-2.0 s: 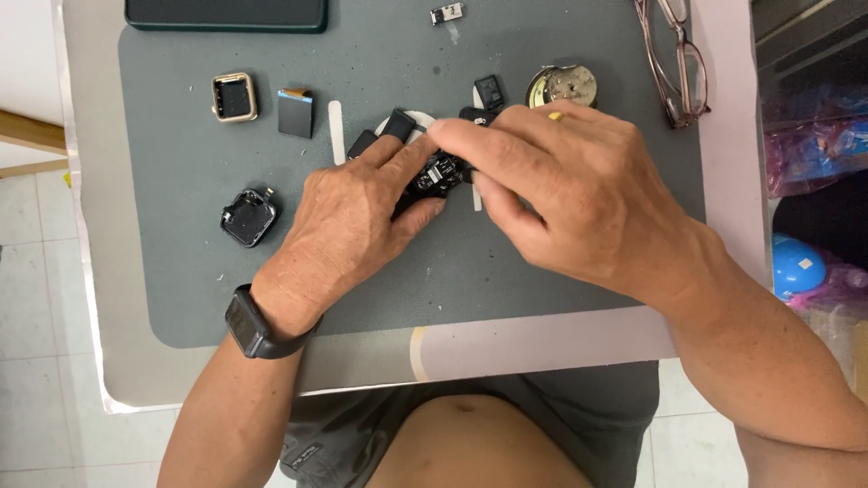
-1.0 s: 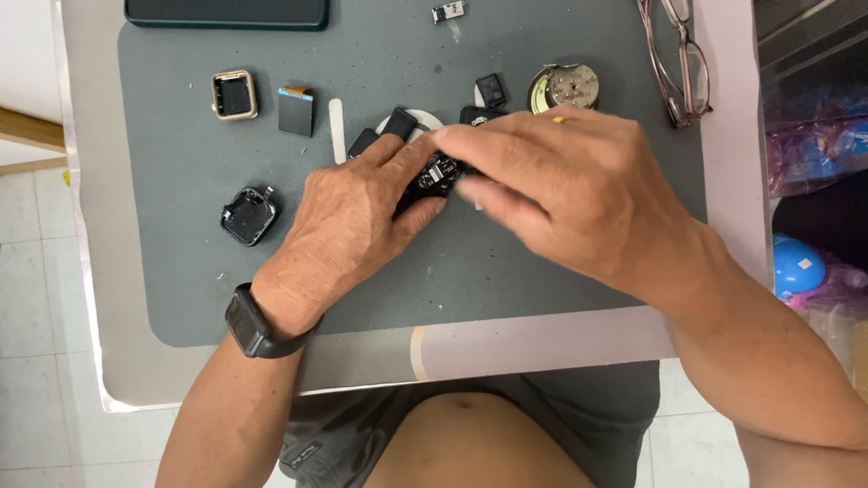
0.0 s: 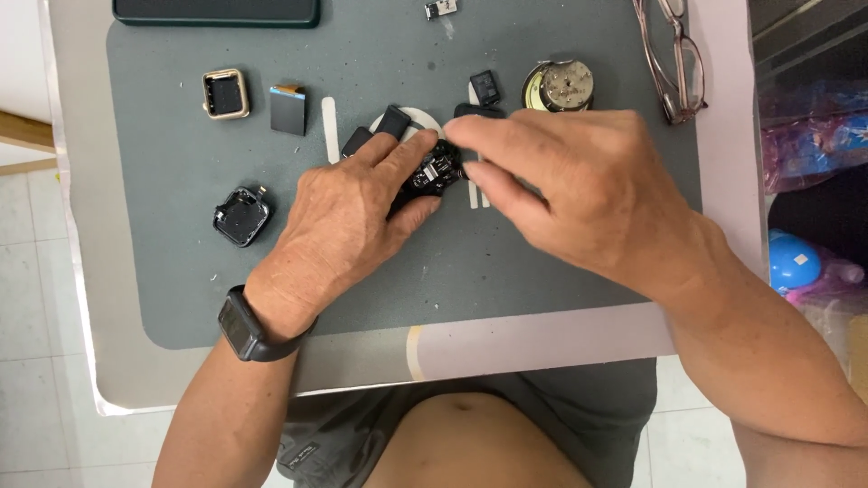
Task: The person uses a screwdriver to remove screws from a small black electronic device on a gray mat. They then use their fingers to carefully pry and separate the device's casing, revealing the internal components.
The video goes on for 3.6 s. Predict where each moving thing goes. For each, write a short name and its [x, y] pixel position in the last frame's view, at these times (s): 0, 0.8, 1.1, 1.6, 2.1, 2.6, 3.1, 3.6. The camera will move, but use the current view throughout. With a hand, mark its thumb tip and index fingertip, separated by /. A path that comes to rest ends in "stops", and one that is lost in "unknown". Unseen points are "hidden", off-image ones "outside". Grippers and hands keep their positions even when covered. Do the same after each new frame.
black precision screwdriver: [471, 157] hidden hidden [465, 170] [466, 167] [466, 170] [466, 173] [495, 177]
right hand: [478, 145]/[457, 136] [470, 161]/[428, 149] [473, 167]/[436, 143] [481, 157]/[440, 133] [471, 156]/[459, 148] [473, 161]/[429, 149] [489, 158]/[432, 130] [451, 161]/[470, 147]

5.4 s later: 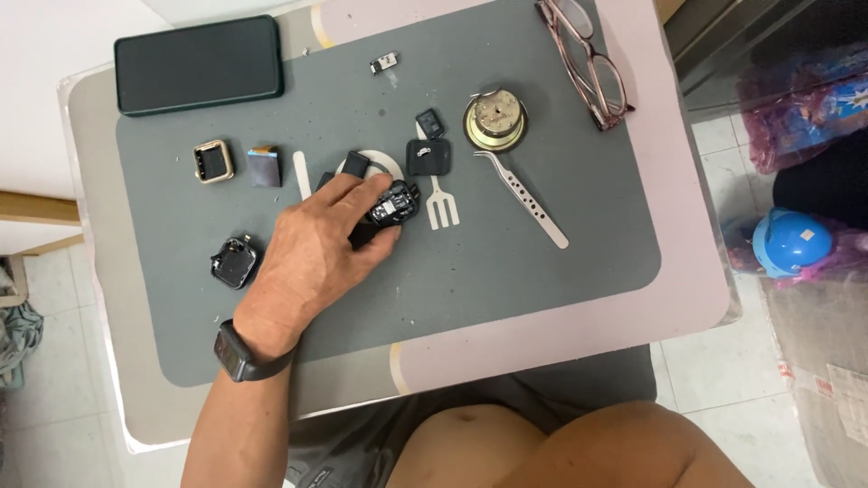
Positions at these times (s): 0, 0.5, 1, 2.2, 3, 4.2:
black precision screwdriver: hidden hidden hidden [606, 73] [574, 89] [473, 169]
left hand: [389, 228]/[387, 178] [384, 231]/[401, 181] [388, 237]/[394, 184] [402, 240]/[396, 186] [405, 242]/[399, 188] [395, 205]/[380, 197]

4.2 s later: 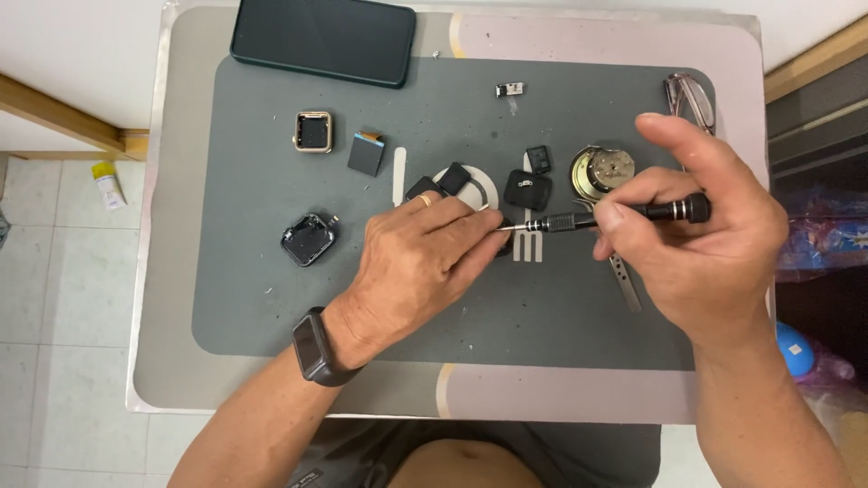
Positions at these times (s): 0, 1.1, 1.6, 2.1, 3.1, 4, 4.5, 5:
black precision screwdriver: [604, 218] [625, 242] [629, 244] [625, 247] [610, 219] [622, 220] [615, 228] [615, 220]
left hand: [504, 228]/[496, 217] [512, 246]/[503, 238] [512, 248]/[503, 240] [513, 243]/[502, 239] [507, 242]/[494, 229] [503, 242]/[500, 228] [497, 233]/[493, 226] [497, 234]/[495, 227]
right hand: [610, 202]/[641, 122] [625, 222]/[671, 143] [633, 224]/[680, 146] [614, 230]/[665, 159] [602, 215]/[646, 120] [616, 214]/[670, 114] [601, 218]/[658, 133] [607, 213]/[655, 128]

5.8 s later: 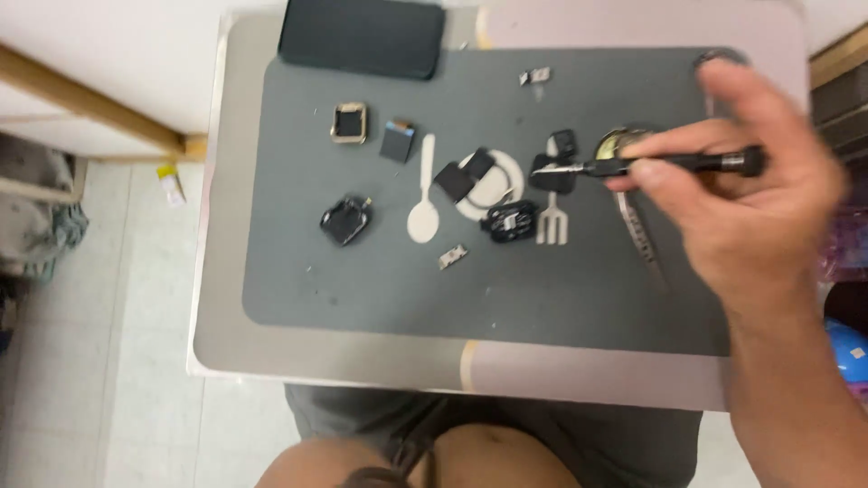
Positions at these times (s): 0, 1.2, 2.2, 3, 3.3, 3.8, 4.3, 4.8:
opened black smartwatch body with exposed circuitry: [509, 221] [509, 221] [509, 221] [509, 221] [510, 199] stops
black precision screwdriver: [647, 165] [640, 185] [645, 201] [622, 217] [592, 233] [558, 237] [547, 238] [534, 240]
left hand: [478, 259]/[462, 224] [521, 199]/[523, 189] [521, 198]/[522, 198] [469, 252]/[499, 188] [479, 252]/[509, 187] [479, 246]/[516, 188] [476, 248]/[514, 194] [493, 245]/[512, 197]
right hand: [643, 155]/[701, 72] [629, 185]/[687, 88] [617, 202]/[686, 109] [593, 209]/[626, 148] [560, 230]/[568, 192] [544, 233]/[544, 203] [536, 232]/[532, 203] [525, 234]/[516, 217]

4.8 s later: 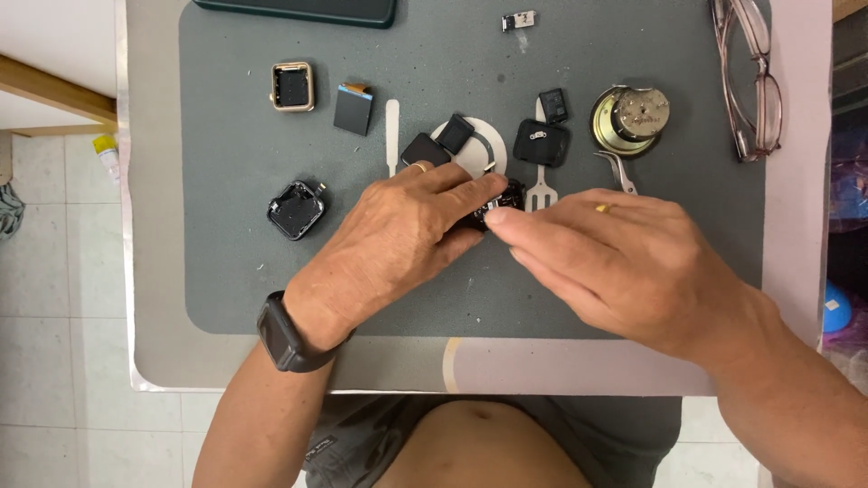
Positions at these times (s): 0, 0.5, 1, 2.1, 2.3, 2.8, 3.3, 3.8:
opened black smartwatch body with exposed circuitry: [498, 202] [489, 213] [453, 249] [462, 241] [469, 227] [468, 233] [468, 229] [482, 213]
black precision screwdriver: [528, 236] [512, 240] [496, 243] [522, 228] [534, 211] [515, 228] [506, 199] hidden
left hand: [478, 235]/[499, 179] [474, 232]/[501, 179] [469, 235]/[501, 183] [481, 191]/[467, 206] [478, 194]/[485, 199] [460, 185]/[427, 204] [493, 180]/[452, 203] [456, 190]/[431, 201]
right hand: [516, 229]/[507, 213] [531, 229]/[479, 209] [519, 233]/[485, 218] [509, 218]/[463, 188] [493, 197]/[477, 177] [503, 213]/[431, 193] [484, 198]/[428, 177] [483, 188]/[478, 191]

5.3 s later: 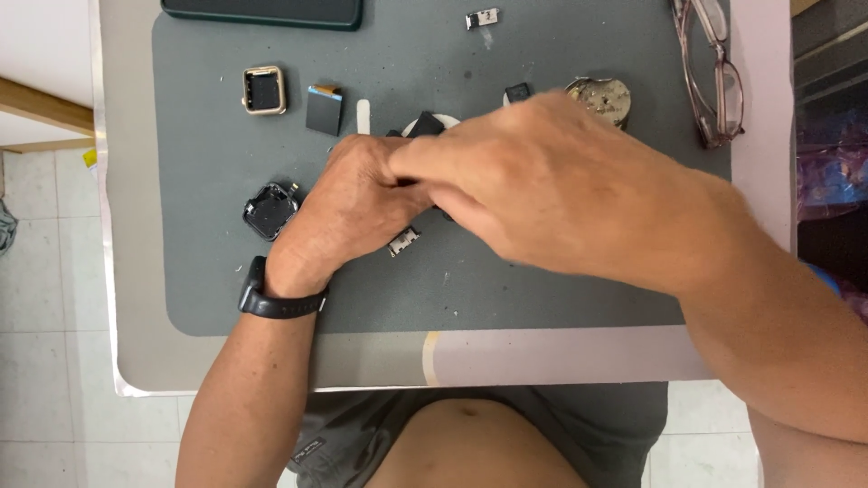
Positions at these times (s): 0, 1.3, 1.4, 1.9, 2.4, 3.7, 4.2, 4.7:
left hand: [418, 185]/[406, 197] [428, 187]/[397, 196] [410, 186]/[390, 194] [423, 184]/[401, 196] [408, 191]/[393, 199] [424, 180]/[410, 194] [439, 176]/[393, 192] [416, 181]/[410, 199]
right hand: [457, 177]/[433, 196] [438, 177]/[421, 183] [457, 192]/[388, 191] [439, 174]/[423, 181] [465, 186]/[400, 197] [430, 177]/[427, 175] [467, 178]/[402, 167] [423, 175]/[422, 176]

